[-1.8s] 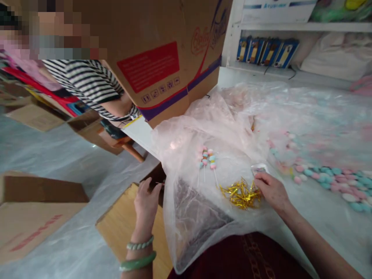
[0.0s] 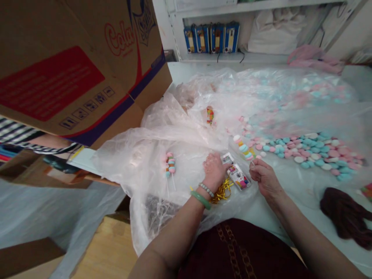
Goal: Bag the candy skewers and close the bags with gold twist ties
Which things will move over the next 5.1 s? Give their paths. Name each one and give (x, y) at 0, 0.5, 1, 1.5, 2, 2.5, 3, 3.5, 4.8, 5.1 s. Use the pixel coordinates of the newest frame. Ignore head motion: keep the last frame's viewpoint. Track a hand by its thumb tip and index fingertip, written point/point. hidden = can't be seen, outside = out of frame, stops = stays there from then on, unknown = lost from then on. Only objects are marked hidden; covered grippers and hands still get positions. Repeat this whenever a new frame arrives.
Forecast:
pastel candy skewer: (244, 149) (247, 147) (222, 151) (207, 154) (211, 151) (207, 152) (206, 150) (210, 161) (206, 166) (205, 165)
clear printed candy bag: (235, 171) (236, 169) (214, 164) (201, 163) (200, 164) (199, 165) (200, 162) (186, 158) (191, 159) (190, 156)
left hand: (229, 163)/(220, 159) (223, 154)/(225, 153) (211, 151)/(214, 151) (210, 160)/(207, 166) (200, 157)/(201, 160) (190, 155)/(191, 165) (199, 157)/(201, 161) (183, 157)/(183, 158) (188, 153)/(194, 157) (195, 155)/(198, 156)
right hand: (249, 168)/(255, 171) (243, 162)/(241, 160) (221, 170)/(222, 171) (212, 170)/(212, 168) (214, 170)/(217, 173) (212, 169)/(213, 172) (213, 164)/(215, 169) (225, 176)/(222, 173) (221, 177)/(219, 179) (221, 177)/(220, 180)

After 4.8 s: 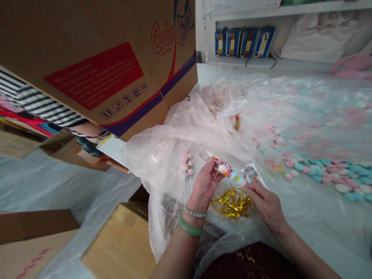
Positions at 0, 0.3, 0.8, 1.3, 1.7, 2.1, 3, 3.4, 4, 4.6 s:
pastel candy skewer: (234, 176) (233, 175) (230, 176) (225, 176) (226, 175) (224, 177) (223, 176) stops
clear printed candy bag: (217, 164) (216, 161) (217, 161) (211, 163) (210, 162) (211, 165) (208, 162) stops
left hand: (213, 158)/(219, 162) (220, 161)/(223, 162) (222, 163)/(224, 164) (213, 160)/(219, 166) (216, 162)/(215, 160) (216, 163)/(216, 163) (214, 161)/(216, 163) (215, 162)/(218, 163) (213, 163)/(217, 165) (212, 160)/(215, 162)
right hand: (246, 190)/(242, 191) (246, 190)/(243, 192) (241, 189)/(243, 194) (236, 187)/(238, 193) (238, 187)/(242, 193) (237, 190)/(241, 194) (235, 189)/(234, 196) (231, 193)/(228, 198) (232, 193)/(235, 196) (234, 191)/(230, 195)

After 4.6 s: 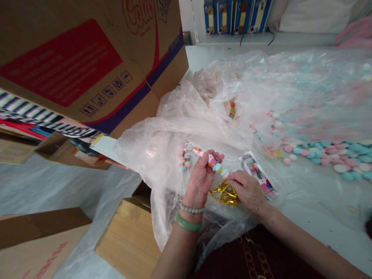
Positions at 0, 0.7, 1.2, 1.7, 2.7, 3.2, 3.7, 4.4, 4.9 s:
clear printed candy bag: (203, 155) (202, 154) (203, 152) (203, 148) (204, 152) (208, 148) (201, 157) (200, 155) (198, 156)
right hand: (231, 180)/(228, 184) (229, 182)/(233, 184) (225, 180)/(224, 184) (225, 176)/(224, 178) (229, 174)/(230, 177) (230, 174)/(228, 176) (227, 178)/(227, 179) (228, 182)/(230, 185) (227, 179)/(229, 187)

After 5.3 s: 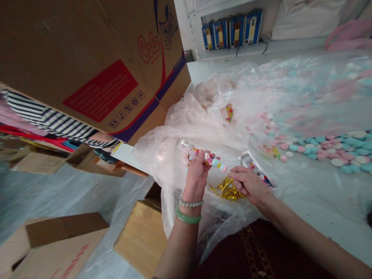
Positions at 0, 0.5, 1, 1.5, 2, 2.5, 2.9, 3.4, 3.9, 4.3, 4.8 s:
pastel candy skewer: (215, 163) (217, 166) (215, 167) (216, 166) (213, 169) (216, 167) (216, 168) (214, 168) (212, 170) (215, 166) (217, 165)
clear printed candy bag: (199, 153) (201, 157) (203, 158) (205, 156) (202, 162) (202, 159) (202, 156) (204, 160) (205, 159) (203, 157) (206, 155)
left hand: (204, 149)/(207, 153) (207, 152)/(205, 152) (210, 155)/(211, 157) (210, 156)/(214, 159) (210, 158)/(207, 159) (207, 161)/(208, 158) (206, 158)/(206, 156) (201, 154)/(209, 159) (206, 155)/(210, 162) (212, 159)/(211, 162) (205, 154)/(216, 157)
right hand: (228, 174)/(231, 178) (231, 180)/(236, 184) (233, 183)/(230, 187) (228, 178)/(230, 185) (226, 180)/(230, 182) (228, 178)/(231, 181) (226, 180)/(228, 183) (226, 178)/(231, 184) (222, 181)/(225, 187) (225, 177)/(228, 184) (226, 176)/(228, 182)

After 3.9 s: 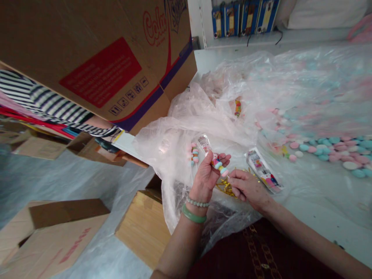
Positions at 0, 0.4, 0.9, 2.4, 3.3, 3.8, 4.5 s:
pastel candy skewer: (218, 165) (221, 161) (223, 161) (219, 157) stops
left hand: (212, 149)/(216, 156) (218, 154)/(216, 157) (211, 148)/(222, 152) (211, 142)/(213, 146) (213, 147)/(214, 149) (215, 149)/(216, 153) (214, 147)/(217, 149)
right hand: (228, 177)/(231, 184) (231, 173)/(233, 180) (232, 172)/(233, 178) (232, 168)/(229, 172) (229, 169)/(232, 171) (230, 170)/(231, 172) (229, 169)/(229, 175)

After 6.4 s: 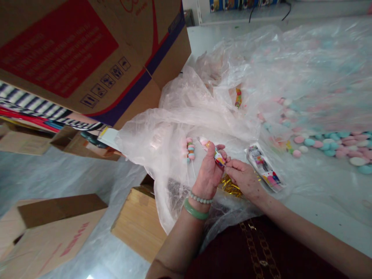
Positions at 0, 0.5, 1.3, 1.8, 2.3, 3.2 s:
pastel candy skewer: (214, 152) (215, 149) (216, 157) (218, 162) (224, 161) (209, 156)
clear printed candy bag: (214, 152) (215, 149) (216, 157) (218, 162) (224, 163) (209, 158)
left hand: (211, 143)/(223, 147) (222, 147)/(222, 153) (231, 168)/(235, 164) (234, 162)/(239, 163) (237, 182)/(237, 194) (208, 169)/(209, 175)
right hand: (226, 168)/(226, 174) (233, 167)/(232, 173) (241, 179)/(228, 172) (231, 175)/(229, 181) (234, 180)/(233, 170) (248, 171)/(247, 175)

